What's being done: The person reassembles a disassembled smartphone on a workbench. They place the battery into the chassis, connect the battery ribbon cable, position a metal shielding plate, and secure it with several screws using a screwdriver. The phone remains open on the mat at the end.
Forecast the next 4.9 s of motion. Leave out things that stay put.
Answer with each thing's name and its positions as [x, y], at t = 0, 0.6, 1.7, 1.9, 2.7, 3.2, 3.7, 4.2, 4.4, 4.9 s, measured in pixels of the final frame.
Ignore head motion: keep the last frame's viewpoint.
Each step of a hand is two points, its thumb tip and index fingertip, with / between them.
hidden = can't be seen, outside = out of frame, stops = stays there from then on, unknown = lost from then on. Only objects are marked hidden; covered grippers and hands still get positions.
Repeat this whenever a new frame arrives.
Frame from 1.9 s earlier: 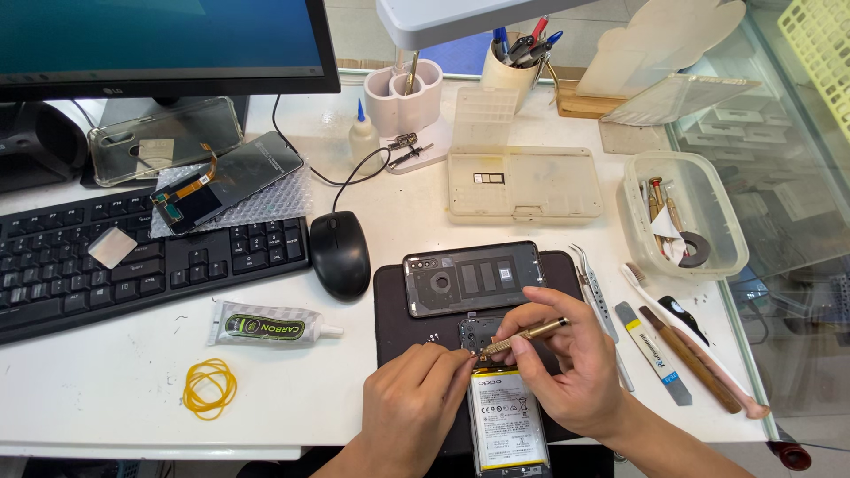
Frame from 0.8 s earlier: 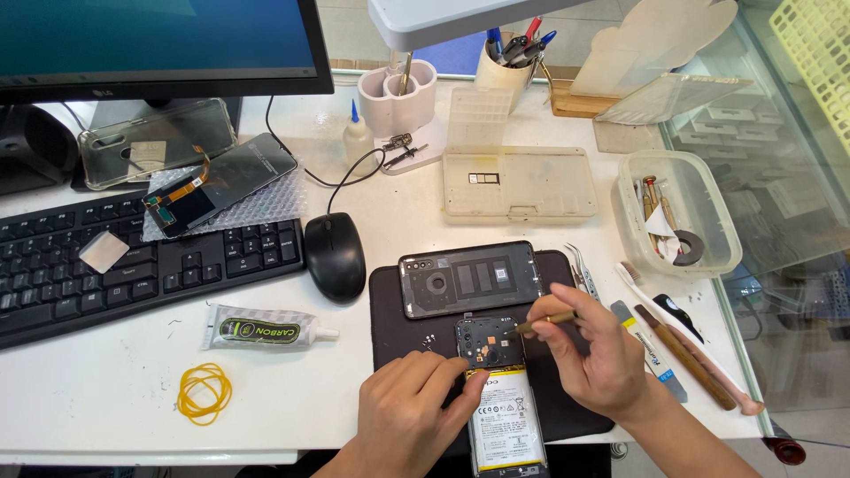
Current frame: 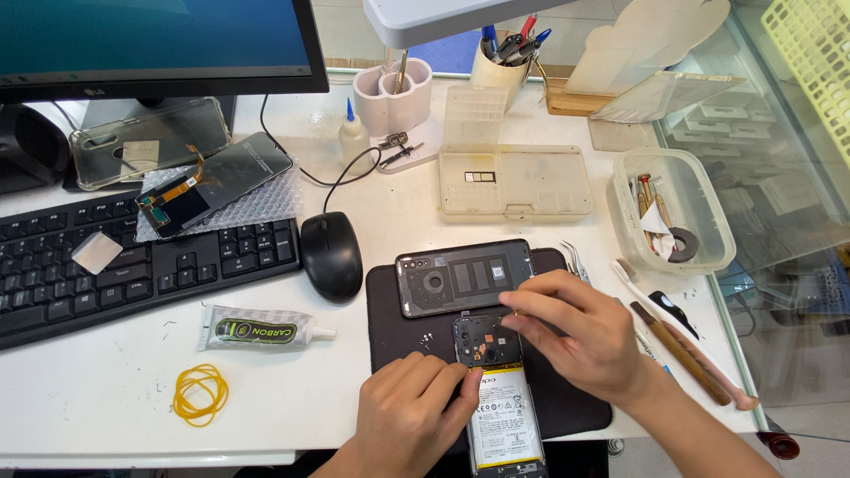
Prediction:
brass precision screwdriver: [519, 316] hidden hidden hidden [465, 302] [487, 299] [489, 303] [488, 312] [489, 312] [483, 320]
left hand: [478, 375]/[460, 380] [487, 394]/[460, 408] [474, 376]/[456, 362] [475, 377]/[457, 361] [476, 385]/[459, 390] [453, 354]/[430, 331] [447, 353]/[440, 349] [450, 356]/[440, 355] stops
right hand: [510, 322]/[508, 294] [503, 327]/[484, 305] [508, 331]/[494, 313] [491, 327]/[478, 285] [460, 312]/[458, 257] [487, 309]/[484, 249] [489, 313]/[487, 253] [486, 323]/[482, 261] [486, 324]/[482, 263] [481, 329]/[478, 269]

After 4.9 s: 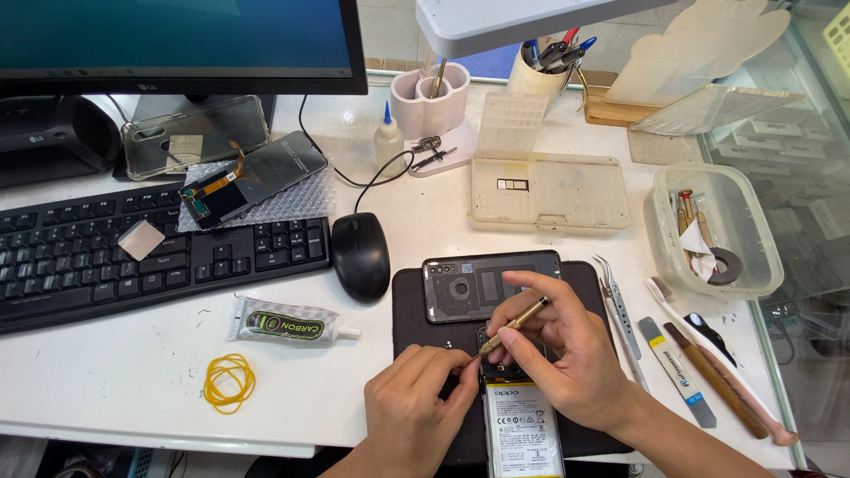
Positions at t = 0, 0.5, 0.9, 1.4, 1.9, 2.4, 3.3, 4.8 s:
brass precision screwdriver: [511, 328] [509, 331] [547, 318] [539, 313] [534, 317] [515, 321] hidden [523, 343]
left hand: [471, 364]/[464, 362] [473, 363]/[464, 361] [482, 364]/[467, 366] [482, 367]/[466, 380] [483, 368]/[467, 374] [483, 366]/[467, 370] [478, 366]/[470, 357] [479, 372]/[469, 362]
right hand: [508, 338]/[508, 276] [509, 342]/[510, 282] [545, 326]/[558, 277] [534, 324]/[546, 273] [526, 329]/[534, 281] [523, 332]/[496, 313] [498, 334]/[490, 299] [505, 364]/[516, 297]

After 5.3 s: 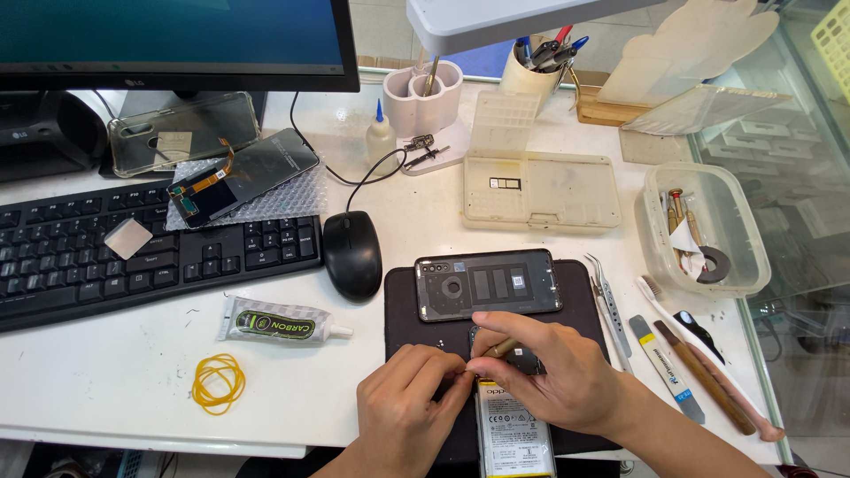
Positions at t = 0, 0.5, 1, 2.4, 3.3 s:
brass precision screwdriver: [499, 351] [502, 347] [501, 346] [502, 308] hidden
left hand: [469, 369]/[459, 365] [468, 369]/[458, 367] [467, 368]/[458, 366] [485, 379]/[463, 382] [516, 441]/[473, 443]
right hand: [478, 372]/[485, 315] [482, 367]/[489, 307] [484, 366]/[488, 306] [489, 325]/[489, 272] [480, 327]/[469, 299]

